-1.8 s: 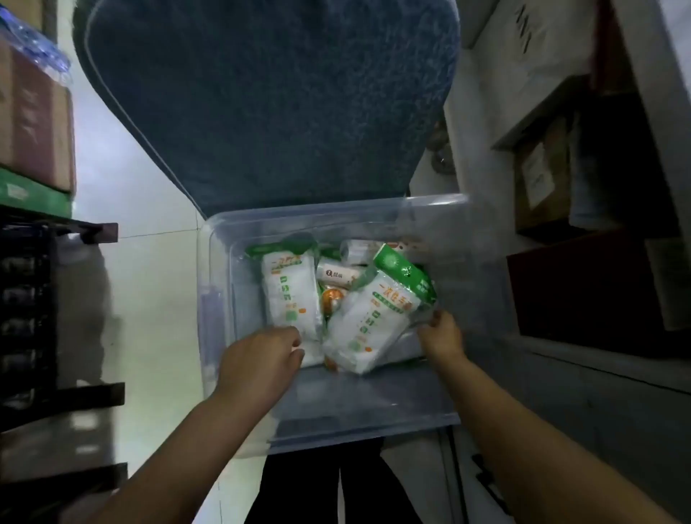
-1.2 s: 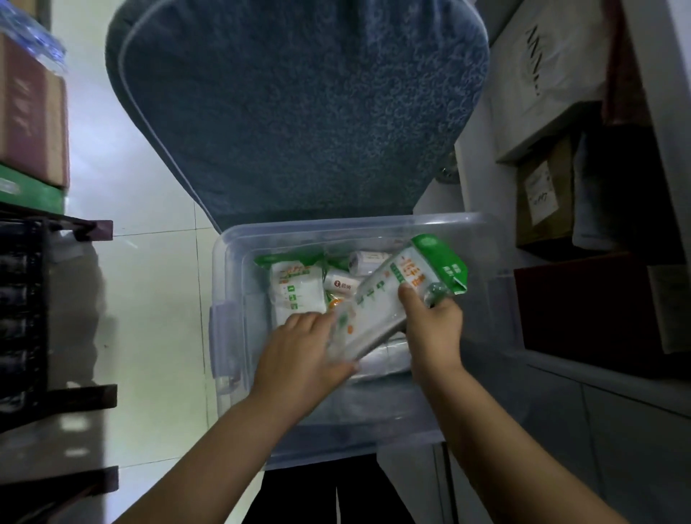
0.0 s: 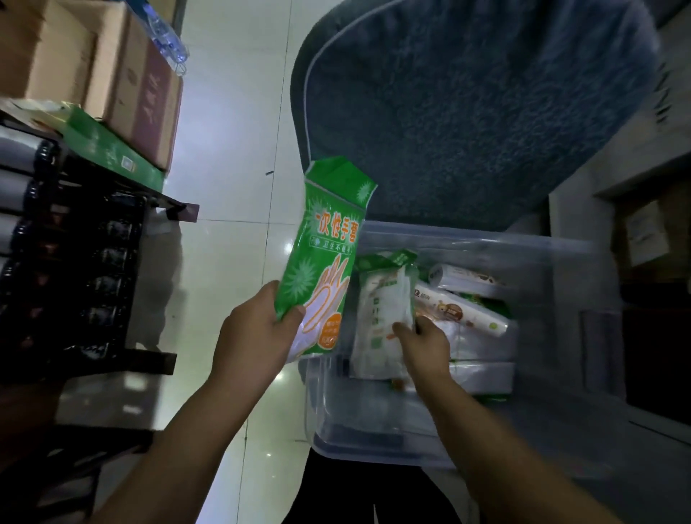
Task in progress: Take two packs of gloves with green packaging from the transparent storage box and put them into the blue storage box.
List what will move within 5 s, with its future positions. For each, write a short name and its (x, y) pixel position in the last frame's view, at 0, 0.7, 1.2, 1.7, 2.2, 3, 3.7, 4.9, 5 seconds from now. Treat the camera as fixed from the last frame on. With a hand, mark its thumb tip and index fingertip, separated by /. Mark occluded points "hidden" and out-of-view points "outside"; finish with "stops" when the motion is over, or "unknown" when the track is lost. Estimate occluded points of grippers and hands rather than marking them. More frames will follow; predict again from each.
green glove pack: (324, 259) outside outside hidden hidden hidden hidden hidden hidden
green glove pack: (382, 317) outside hidden hidden hidden hidden hidden hidden hidden
left hand: (297, 305)/(295, 303) outside unknown
right hand: (396, 326)/(395, 333) outside unknown

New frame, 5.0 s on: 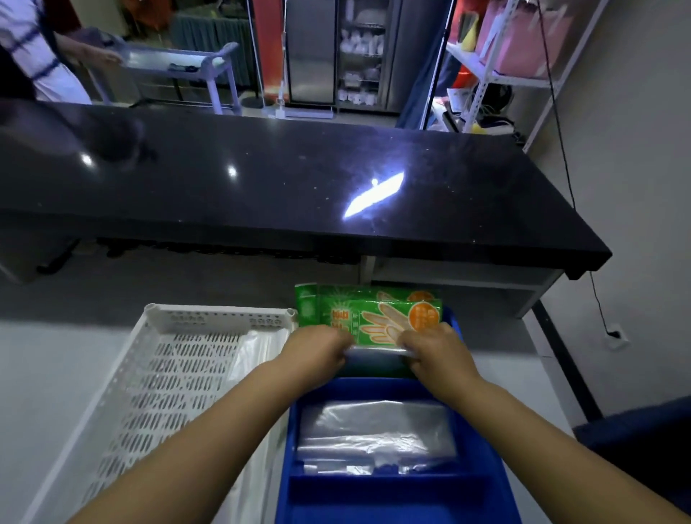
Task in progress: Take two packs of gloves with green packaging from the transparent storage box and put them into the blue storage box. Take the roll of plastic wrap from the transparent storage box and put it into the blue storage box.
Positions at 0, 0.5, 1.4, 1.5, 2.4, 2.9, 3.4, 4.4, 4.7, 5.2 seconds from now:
thin clear plastic gloves bundle: (377, 355) (379, 367) (375, 371) stops
left hand: (345, 352)/(344, 349) (350, 367)/(345, 367) (331, 310)/(341, 289) (334, 306)/(341, 277) (275, 366)/(282, 350) outside unknown
right hand: (416, 358)/(408, 355) (413, 359)/(400, 350) (441, 307)/(432, 292) (434, 306)/(429, 285) (355, 329)/(356, 332) outside outside outside outside outside

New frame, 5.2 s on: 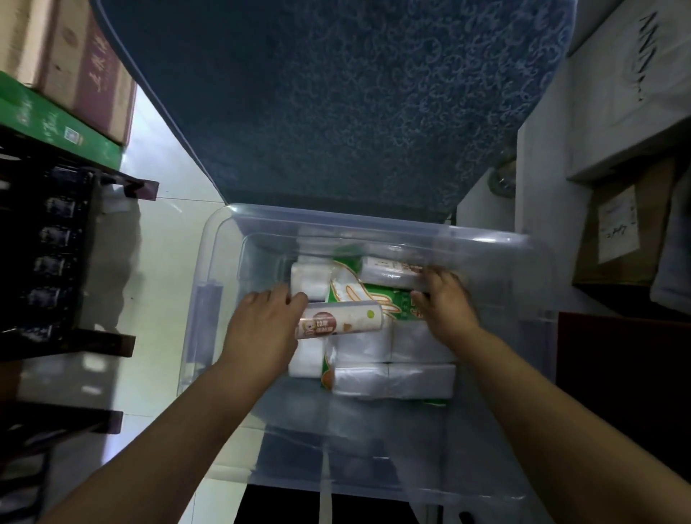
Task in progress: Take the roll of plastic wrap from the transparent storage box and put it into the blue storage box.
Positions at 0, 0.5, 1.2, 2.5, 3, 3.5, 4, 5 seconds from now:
labelled plastic wrap roll: (329, 320) (322, 326) outside hidden hidden hidden hidden hidden
labelled plastic wrap roll: (402, 273) (406, 293) hidden hidden hidden hidden hidden hidden
left hand: (287, 347)/(296, 315) (275, 369)/(281, 329) (341, 496)/(349, 406) unknown
right hand: (414, 293)/(422, 274) (418, 320)/(434, 300) outside unknown

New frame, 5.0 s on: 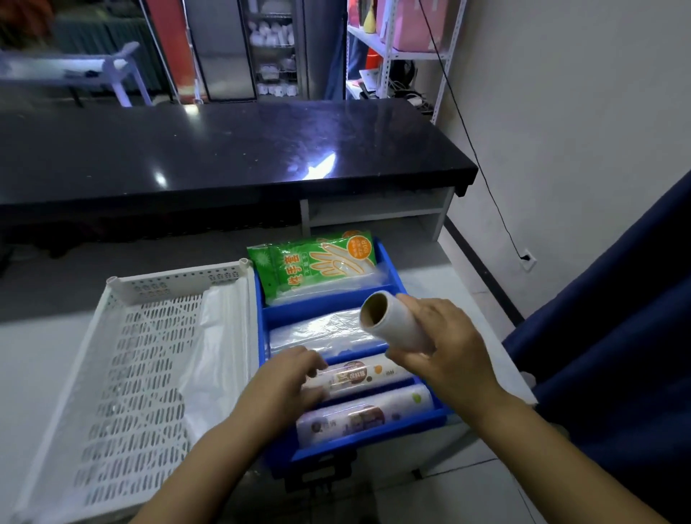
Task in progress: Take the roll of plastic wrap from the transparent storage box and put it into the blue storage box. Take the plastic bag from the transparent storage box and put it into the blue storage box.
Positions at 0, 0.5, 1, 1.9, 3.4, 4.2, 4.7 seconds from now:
labelled plastic wrap roll: (354, 375) (361, 360) stops
unlabelled plastic wrap roll: (402, 323) (361, 385) stops
left hand: (330, 390)/(329, 366) (252, 386)/(254, 385) (190, 452)/(187, 457) outside outside outside outside
right hand: (383, 353)/(396, 299) (318, 409)/(299, 360) (269, 409)/(265, 397) outside outside outside outside

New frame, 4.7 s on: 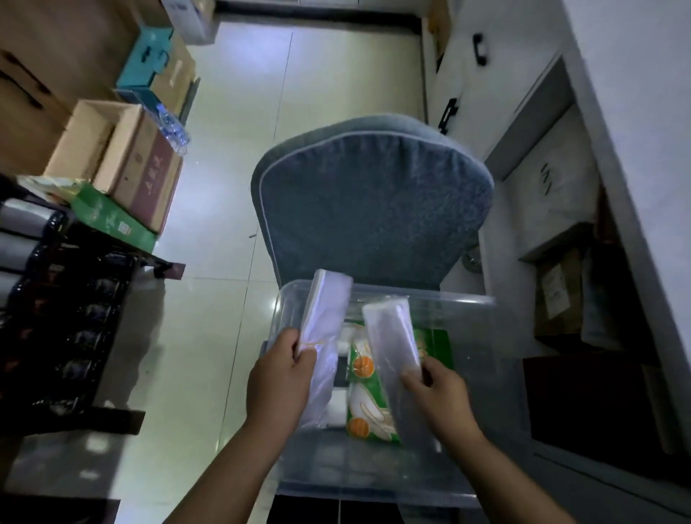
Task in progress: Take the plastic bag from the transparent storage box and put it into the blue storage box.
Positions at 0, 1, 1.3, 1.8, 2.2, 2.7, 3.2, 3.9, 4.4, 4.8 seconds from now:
folded plastic bag bundle: (321, 344) outside hidden hidden hidden hidden hidden hidden hidden hidden
folded plastic bag bundle: (399, 362) outside hidden hidden hidden hidden hidden hidden hidden hidden
left hand: (305, 346)/(297, 363) outside unknown
right hand: (404, 375)/(415, 392) outside outside unknown

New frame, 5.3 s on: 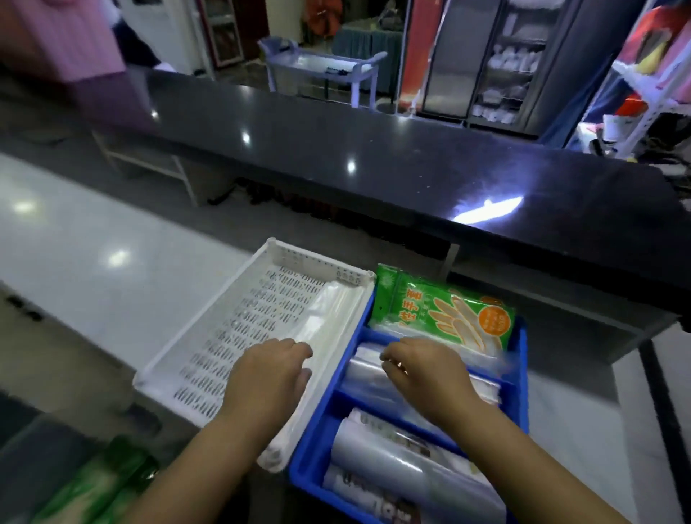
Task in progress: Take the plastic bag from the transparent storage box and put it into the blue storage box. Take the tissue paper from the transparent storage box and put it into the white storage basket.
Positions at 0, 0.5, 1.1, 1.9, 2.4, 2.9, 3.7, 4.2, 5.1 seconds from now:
green glove pack: (49, 505) (49, 505) (49, 505) (55, 499) (89, 508) outside stops
white tissue paper bundle: hidden hidden outside outside outside outside (22, 512) outside (51, 464)
left hand: (300, 386)/(303, 368) (47, 456)/(46, 449) outside outside outside outside outside outside outside
right hand: (384, 356)/(382, 358) (183, 402)/(188, 400) outside (56, 518)/(41, 516) outside (55, 505)/(50, 502) (63, 492)/(49, 484) outside (44, 479)/(33, 478)

